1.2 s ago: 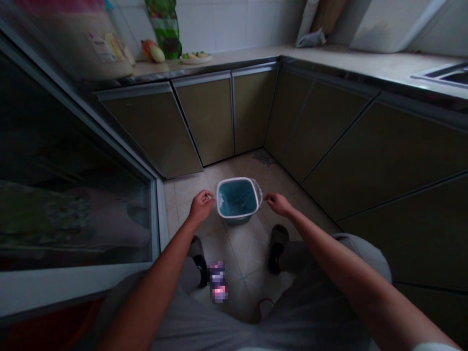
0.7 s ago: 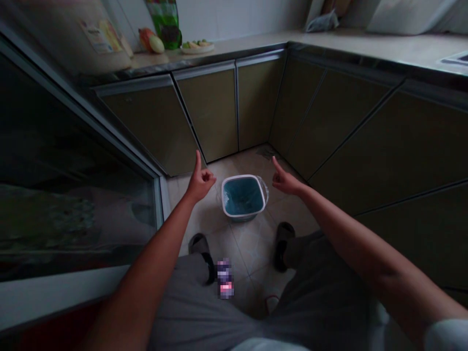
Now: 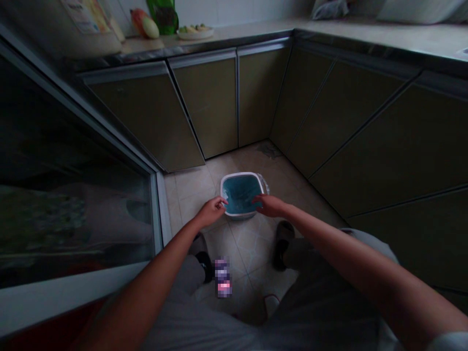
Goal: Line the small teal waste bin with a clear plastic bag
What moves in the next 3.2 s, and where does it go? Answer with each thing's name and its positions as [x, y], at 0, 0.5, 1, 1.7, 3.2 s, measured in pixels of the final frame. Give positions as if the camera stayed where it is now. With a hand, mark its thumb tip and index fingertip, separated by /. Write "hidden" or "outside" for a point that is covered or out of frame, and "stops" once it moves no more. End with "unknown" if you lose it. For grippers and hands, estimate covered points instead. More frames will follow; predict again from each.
white hinged bin rim: [242, 194] [243, 194] [242, 188] [239, 161] [242, 195]
left hand: [224, 209]/[226, 204] [229, 232]/[234, 223] [230, 231]/[233, 213] [227, 232]/[232, 213] [208, 192]/[210, 197]
right hand: [258, 208]/[253, 203] [258, 216]/[251, 210] [255, 204]/[250, 199] [258, 159]/[255, 152] [266, 178]/[267, 185]

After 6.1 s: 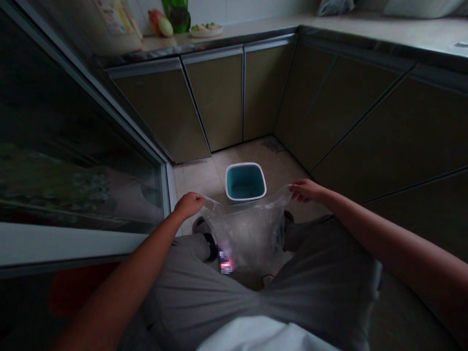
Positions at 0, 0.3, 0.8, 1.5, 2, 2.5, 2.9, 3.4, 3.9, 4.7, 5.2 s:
white hinged bin rim: [245, 181] [245, 181] [245, 181] [245, 181] [245, 181] [245, 181] [245, 181] [245, 181] [245, 181] [243, 151] [242, 146]
clear plastic bag: [247, 234] [246, 232] [247, 213] stops
left hand: [205, 200]/[206, 204] [209, 203]/[212, 199] [214, 192]/[215, 191] [237, 193]/[231, 198] [244, 197]/[231, 200] [176, 117]/[210, 153] [206, 131]/[214, 152] [216, 162]/[213, 166] [218, 187]/[219, 182] [219, 190]/[221, 191] [222, 188]/[223, 187]
right hand: [289, 188]/[290, 192] [287, 195]/[290, 198] [281, 186]/[288, 189] [276, 181]/[278, 184] [263, 183]/[270, 190] [317, 118]/[305, 151] [280, 131]/[276, 150] [260, 162]/[266, 167] [259, 199]/[260, 201] [256, 141]/[255, 142] [257, 144]/[258, 134]

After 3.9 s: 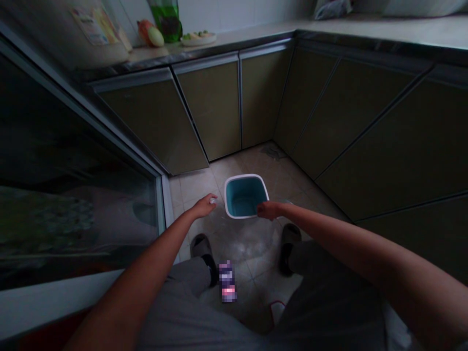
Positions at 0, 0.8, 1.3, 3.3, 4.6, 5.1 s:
white hinged bin rim: [246, 196] [241, 164] [241, 158] stops
clear plastic bag: [246, 235] [246, 235] [246, 235] [258, 342] [262, 185] [252, 201]
left hand: [216, 205]/[217, 199] [217, 210]/[219, 210] [220, 207]/[221, 206] [231, 329]/[228, 321] [187, 202]/[191, 167] [206, 226]/[200, 181]
right hand: [261, 218]/[263, 220] [255, 154]/[254, 155] [257, 157]/[258, 145] [322, 326]/[321, 317] [313, 139]/[303, 119] [301, 189]/[292, 181]

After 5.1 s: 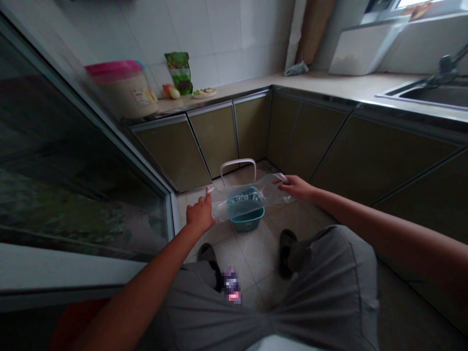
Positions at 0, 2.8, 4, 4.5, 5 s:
left hand: [215, 220]/[210, 187] [221, 203]/[222, 201] [228, 219]/[230, 220] [227, 224]/[227, 228] [226, 218]/[226, 219]
right hand: [278, 189]/[273, 184] [253, 195]/[252, 196] [270, 209]/[269, 210] [271, 218]/[269, 219] [268, 210]/[267, 212]

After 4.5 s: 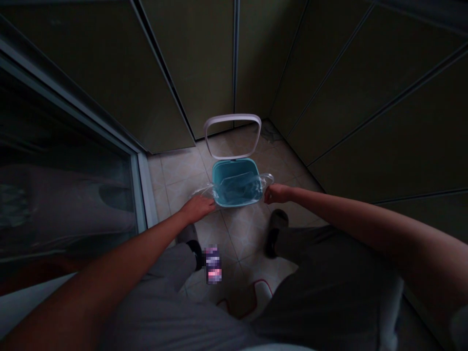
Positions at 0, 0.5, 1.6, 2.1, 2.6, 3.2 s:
white hinged bin rim: [233, 137] [233, 137] [233, 137] [233, 137] [233, 137] [238, 176]
left hand: [209, 208]/[210, 213] [208, 201]/[208, 201] [208, 168]/[208, 170] [210, 162]/[210, 164] unknown
right hand: [268, 203]/[266, 203] [265, 193]/[264, 194] [261, 165]/[261, 167] [258, 160]/[258, 161] [260, 155]/[259, 153] [265, 176]/[259, 172]

